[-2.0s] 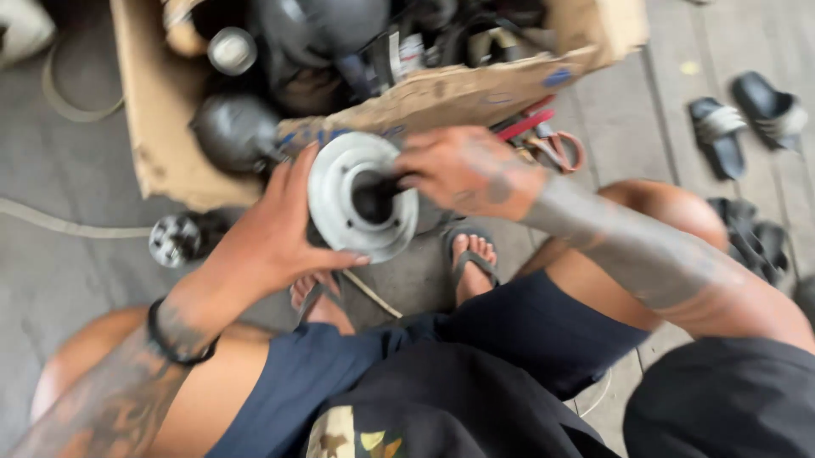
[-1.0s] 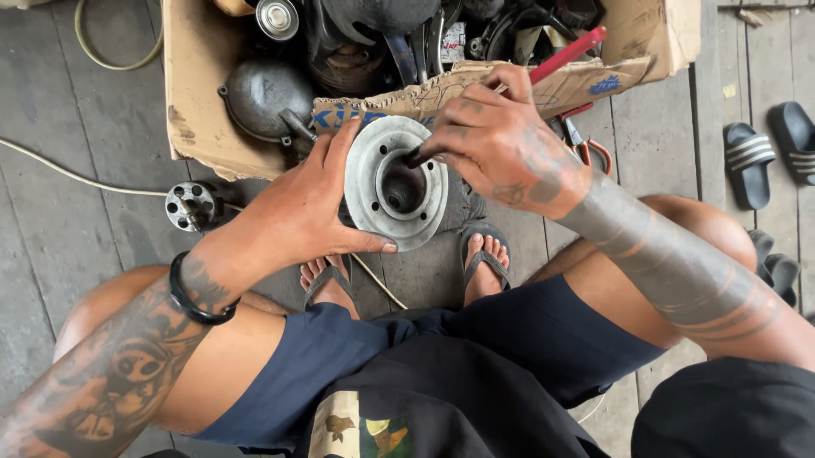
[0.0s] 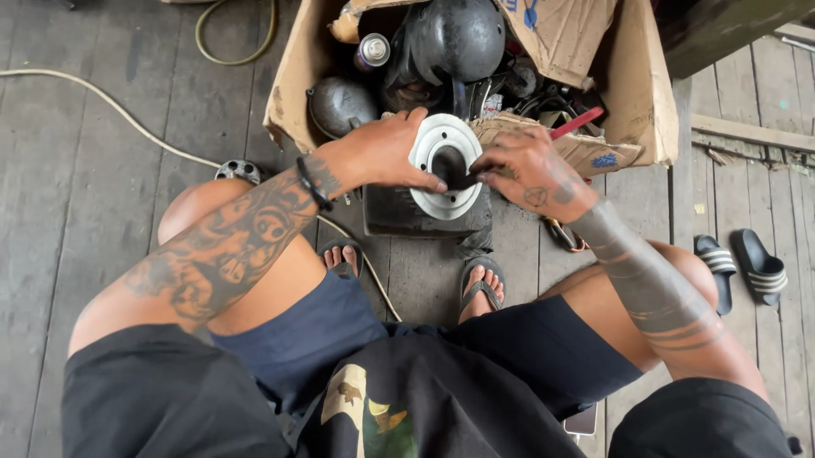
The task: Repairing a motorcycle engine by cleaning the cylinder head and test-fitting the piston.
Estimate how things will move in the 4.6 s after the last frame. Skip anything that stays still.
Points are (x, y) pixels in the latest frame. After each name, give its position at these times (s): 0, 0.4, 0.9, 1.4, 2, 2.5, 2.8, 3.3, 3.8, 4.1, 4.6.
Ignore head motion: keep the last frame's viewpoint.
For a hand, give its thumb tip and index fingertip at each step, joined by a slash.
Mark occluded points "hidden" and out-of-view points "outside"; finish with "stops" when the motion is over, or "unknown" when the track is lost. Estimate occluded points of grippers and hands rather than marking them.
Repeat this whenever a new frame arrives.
round silver cylinder head: (444, 167) (453, 155) (458, 145) (464, 150) stops
red-handled scraping tool: (535, 142) (533, 139) (534, 163) (544, 116) (547, 111) (543, 118) (549, 106) (532, 131) (547, 121) (537, 135) (557, 119)
left hand: (440, 191)/(418, 123) (441, 180)/(415, 119) (445, 186)/(427, 100) (464, 182)/(450, 109) (456, 186)/(455, 123) (459, 186)/(461, 131) stops
right hand: (482, 173)/(477, 167) (483, 162)/(476, 155) (485, 165)/(471, 158) (503, 147)/(473, 134) (499, 142)/(485, 143) (500, 147)/(488, 141) (503, 138)/(492, 133) (487, 150)/(478, 146) (494, 137)/(485, 132) (488, 147)/(479, 143) (500, 128)/(494, 125)

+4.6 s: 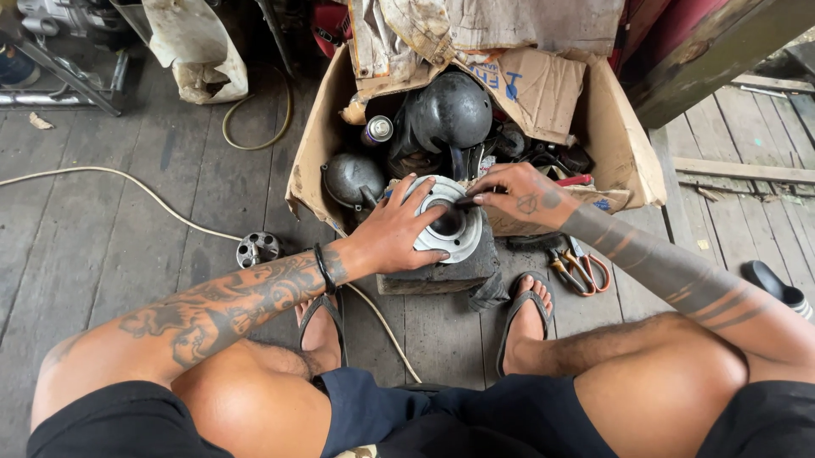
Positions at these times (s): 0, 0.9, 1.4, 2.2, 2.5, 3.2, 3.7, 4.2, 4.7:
red-handled scraping tool: (523, 190) (513, 201) (514, 194) (520, 190) (510, 197) (509, 199) (519, 187) stops
right hand: (474, 201)/(469, 199) (467, 212)/(461, 210) (468, 209)/(461, 207) (472, 205)/(463, 202) (465, 214)/(455, 210) (462, 217)/(453, 211) (469, 204)/(461, 201) (465, 211)/(459, 211) (467, 205)/(461, 203)

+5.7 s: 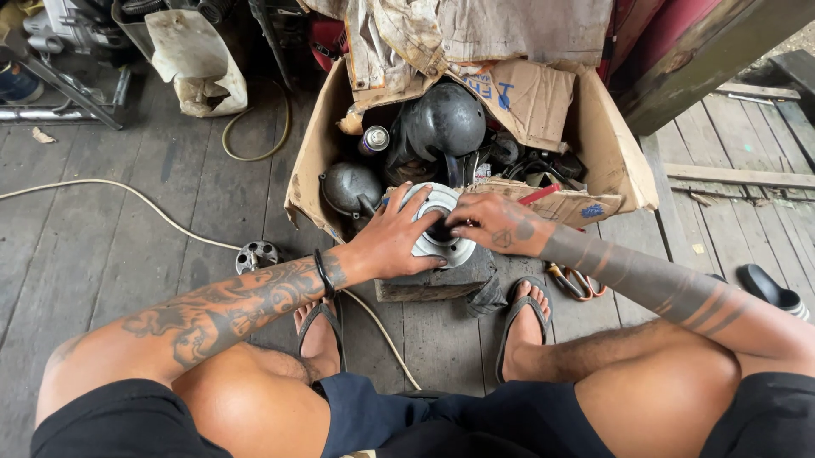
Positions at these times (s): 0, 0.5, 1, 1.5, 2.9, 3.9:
right hand: (456, 226)/(447, 223) (463, 212)/(455, 208) (457, 223)/(452, 222) (465, 218)/(457, 215) (466, 224)/(458, 223) (478, 245)/(468, 238)

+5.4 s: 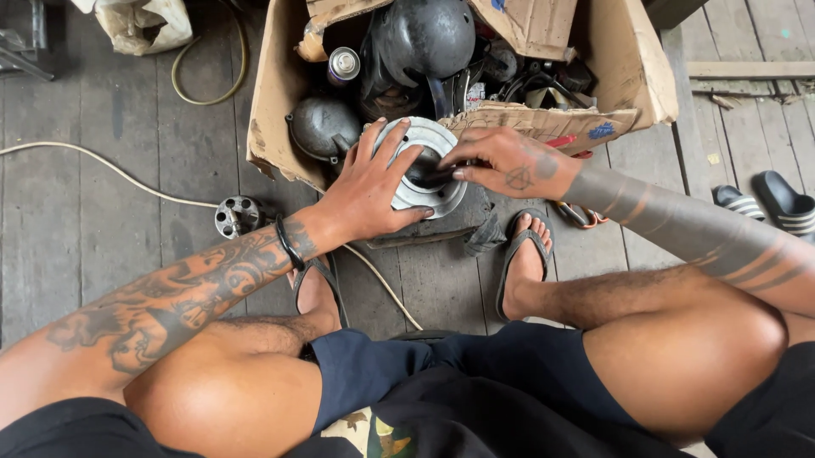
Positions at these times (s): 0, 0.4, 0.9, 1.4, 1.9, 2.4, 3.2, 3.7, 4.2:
red-handled scraping tool: (502, 158) (494, 133) (500, 121) (511, 120) (500, 134) (512, 140) (505, 148) (513, 128) (509, 110)
right hand: (460, 168)/(447, 163) (452, 156)/(435, 159) (459, 151)/(442, 155) (457, 149)/(446, 146) (456, 156)/(445, 156) (466, 149)/(455, 149) (461, 157)/(450, 163) (466, 153)/(453, 152) (464, 143)/(447, 143)

